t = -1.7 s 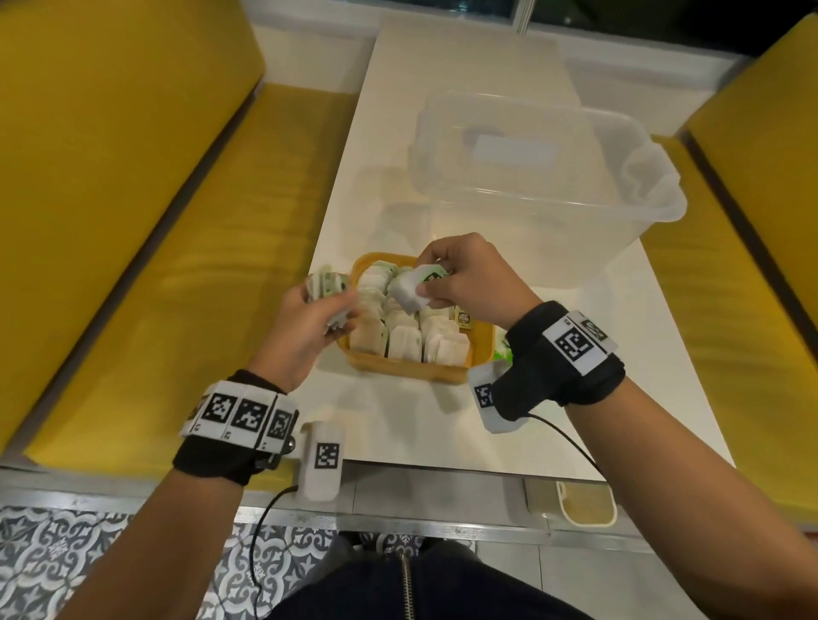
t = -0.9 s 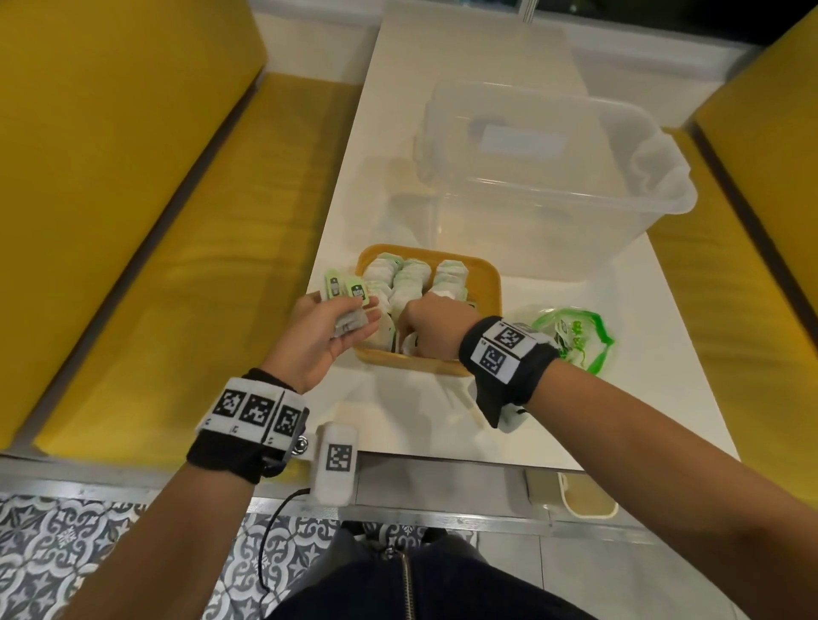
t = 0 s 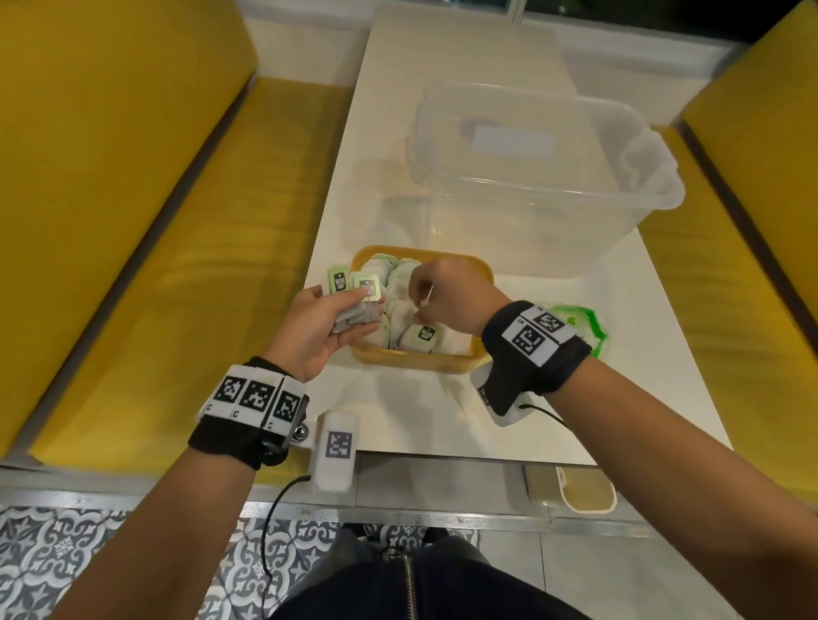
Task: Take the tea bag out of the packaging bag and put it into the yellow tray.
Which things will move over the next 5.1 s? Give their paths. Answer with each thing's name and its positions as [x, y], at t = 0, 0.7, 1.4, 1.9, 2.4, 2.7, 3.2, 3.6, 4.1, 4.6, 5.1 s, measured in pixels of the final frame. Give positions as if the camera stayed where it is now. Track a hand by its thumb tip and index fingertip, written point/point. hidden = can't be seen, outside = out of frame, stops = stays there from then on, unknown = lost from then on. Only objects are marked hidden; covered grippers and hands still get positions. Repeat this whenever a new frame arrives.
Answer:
bunch of white tea bags with green tags: [355, 297] [363, 283] [346, 296] [345, 298] [326, 295] [343, 290] [376, 286] [368, 290] [370, 311] [375, 309] [393, 288]
white tea bag with green tag: hidden [418, 287] [401, 342] [401, 338] [400, 325] [405, 336] stops
white tea bag with green tag: hidden hidden hidden hidden hidden hidden [415, 294] [447, 340] [435, 345] [440, 348] [450, 347]
left hand: [365, 291]/[367, 291] [389, 285]/[387, 282] [372, 299]/[370, 294] [368, 296]/[368, 291] [330, 286]/[339, 287] [346, 287]/[354, 284] [389, 279]/[401, 275] [382, 279]/[387, 278] [378, 297]/[388, 296] [371, 293]/[384, 290] [416, 287]/[417, 279]
right hand: [418, 318]/[416, 303] [428, 276]/[432, 274] [407, 338]/[390, 336] [403, 335]/[400, 329] [402, 332]/[392, 299] [398, 306]/[395, 282] [415, 282]/[416, 275] [461, 339]/[445, 339] [452, 344]/[441, 344] [453, 346]/[435, 339] [418, 303]/[418, 279]

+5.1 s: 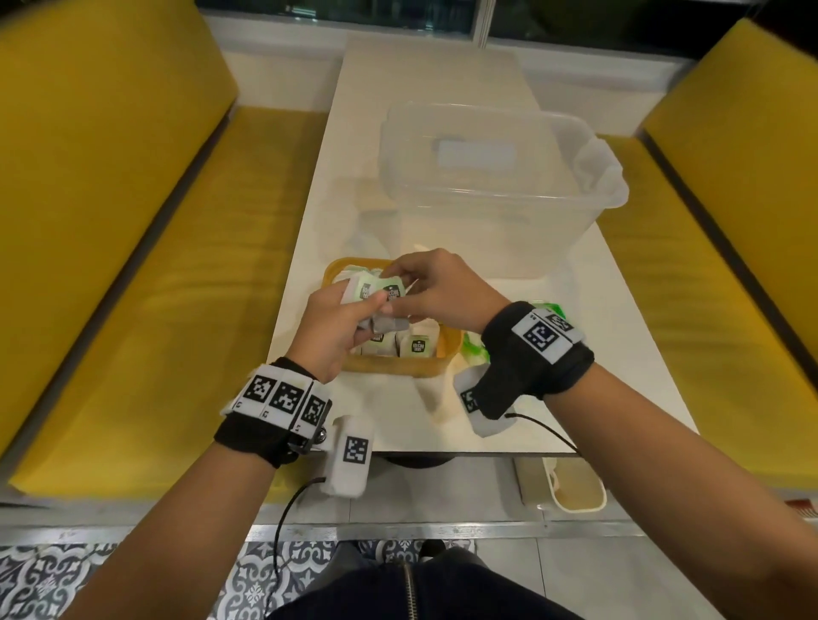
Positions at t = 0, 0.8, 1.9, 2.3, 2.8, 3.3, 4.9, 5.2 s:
bunch of white tea bags with green tags: [362, 291] [346, 295] [429, 345] [429, 356] [430, 346] hidden hidden hidden
white tea bag with green tag: [390, 299] [416, 348] hidden hidden hidden hidden hidden hidden
left hand: [384, 290]/[385, 283] [348, 280]/[352, 282] [426, 354]/[429, 342] [422, 351]/[429, 351] [425, 353]/[423, 339] [393, 332]/[394, 316] [398, 341]/[403, 349] [394, 306]/[401, 292]
right hand: [386, 304]/[385, 282] [431, 344]/[419, 348] [464, 294]/[452, 299] [447, 325]/[434, 323] [460, 301]/[447, 296] [432, 332]/[429, 316] [437, 327]/[430, 327] [440, 310]/[428, 317]

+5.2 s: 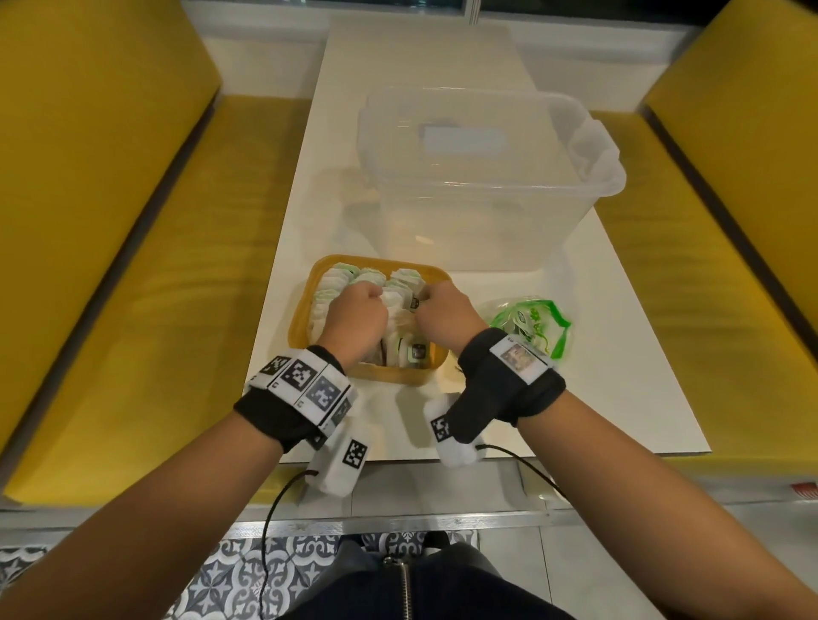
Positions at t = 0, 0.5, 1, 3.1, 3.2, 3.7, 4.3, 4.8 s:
left hand: [377, 309]/[385, 293] [389, 249]/[410, 279] [390, 250]/[428, 291] [333, 251]/[362, 287] [331, 252]/[357, 290] [345, 250]/[373, 280] [350, 311]/[362, 304] [356, 371]/[364, 371]
right hand: [426, 311]/[415, 318] [420, 302]/[412, 300] [423, 307]/[405, 300] [377, 305]/[374, 310] [377, 301]/[372, 305] [374, 289]/[373, 300] [389, 305]/[385, 318] [363, 377]/[366, 371]

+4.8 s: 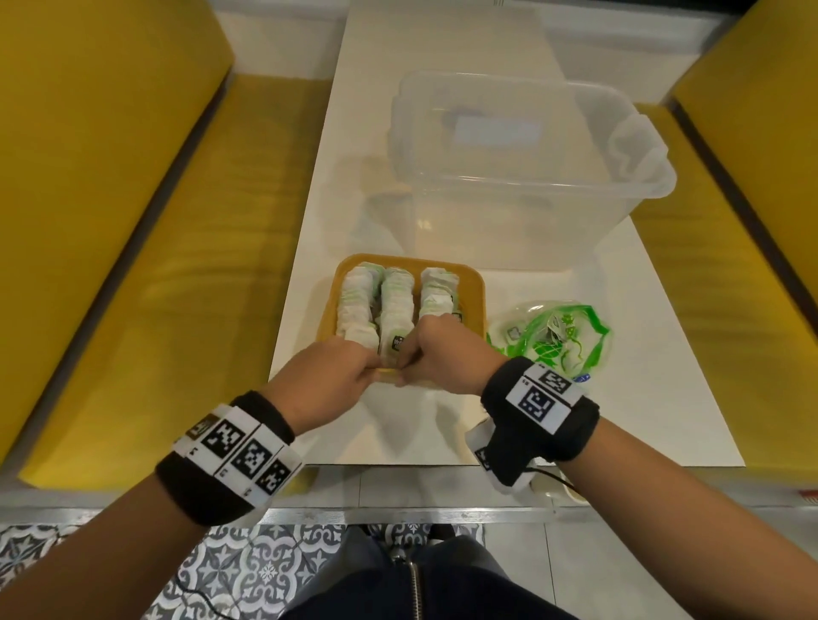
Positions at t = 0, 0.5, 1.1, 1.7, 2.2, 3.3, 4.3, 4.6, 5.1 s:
left hand: [387, 374]/[393, 373] [367, 351]/[377, 328] [347, 336]/[353, 335] [350, 350]/[358, 346] [363, 360]/[371, 351] [345, 337]/[347, 330] [329, 339]/[327, 337] [334, 325]/[332, 328] [330, 321]/[340, 320]
right hand: [393, 380]/[395, 373] [391, 369]/[391, 374] [357, 381]/[378, 390] [390, 356]/[395, 358] [382, 371]/[376, 360] [359, 344]/[375, 342] [369, 344]/[358, 345] [373, 343]/[363, 343] [356, 345]/[351, 342]

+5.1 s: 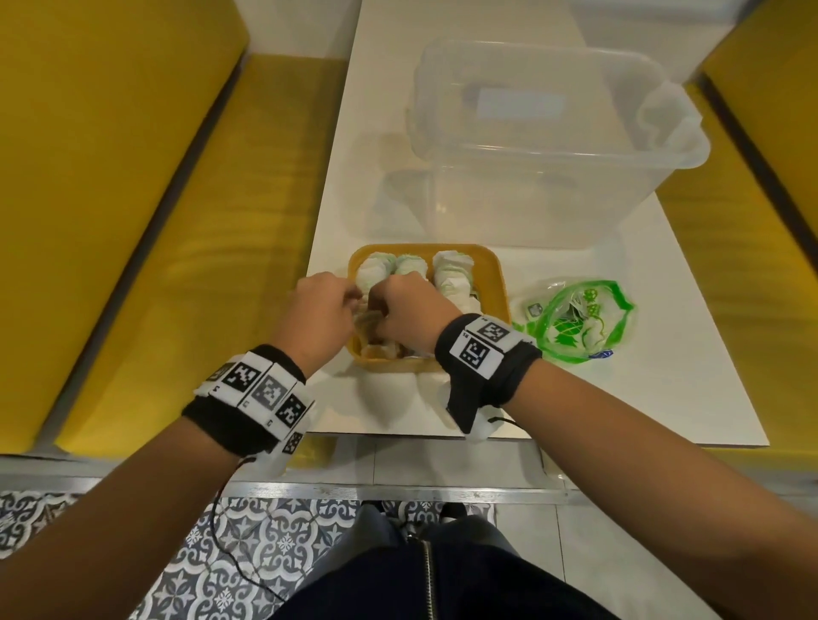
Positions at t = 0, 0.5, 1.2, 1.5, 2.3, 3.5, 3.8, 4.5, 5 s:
green and clear packaging bag: [576, 320] [576, 320] [576, 320] [576, 320] [576, 320] [574, 307] [588, 316] [554, 305] [562, 307]
small bunch of white tea bags: hidden hidden hidden hidden hidden hidden [592, 300] [517, 259] [512, 273]
left hand: [352, 294]/[362, 293] [351, 299]/[360, 289] [353, 306]/[360, 289] [356, 309]/[363, 295] [369, 294]/[368, 293] [546, 303]/[553, 293] [570, 270]/[559, 245] [536, 265]/[533, 260] [524, 277]/[540, 272]
right hand: [377, 318]/[373, 315] [369, 360]/[368, 347] [380, 326]/[369, 329] [383, 322]/[371, 318] [391, 315]/[388, 319] [579, 301]/[577, 310] [610, 297]/[615, 306] [539, 324]/[517, 309] [535, 313]/[546, 326]

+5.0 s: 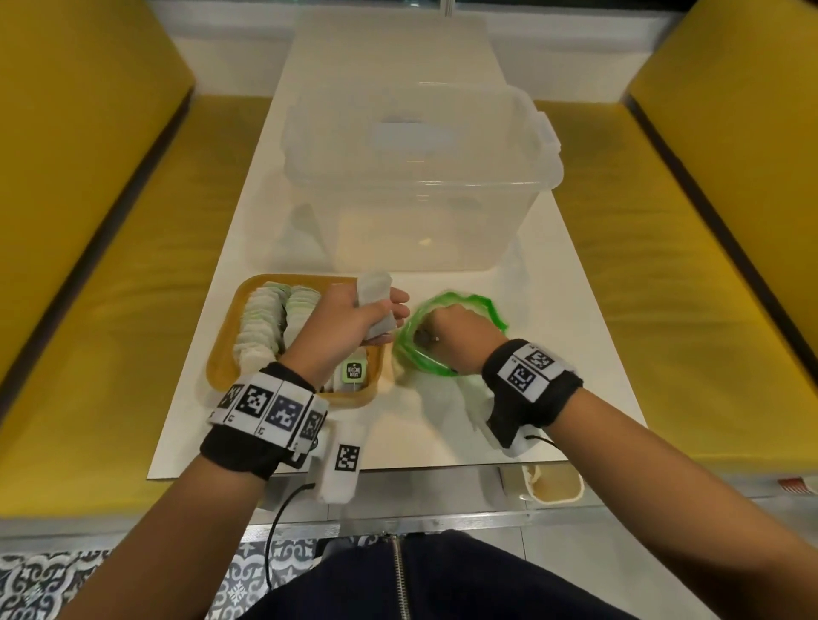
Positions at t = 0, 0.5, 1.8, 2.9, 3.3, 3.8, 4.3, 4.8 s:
small bunch of white tea bags: [376, 302] [400, 307] [201, 298] [199, 362] [167, 339] [230, 312] stops
white tea bag: hidden [452, 317] [265, 295] hidden hidden hidden hidden hidden
left hand: [388, 305]/[404, 299] [414, 321]/[401, 330] [248, 294]/[244, 300] [222, 375]/[205, 383] [187, 333]/[187, 333] [240, 308]/[252, 302] [251, 303]/[266, 298] [247, 302]/[263, 308]
right hand: [425, 338]/[436, 350] [452, 322]/[475, 330] [262, 302]/[281, 298] [241, 366]/[252, 361] [263, 357]/[274, 343] [237, 295]/[238, 288] [276, 303]/[280, 299] [269, 319]/[266, 312]

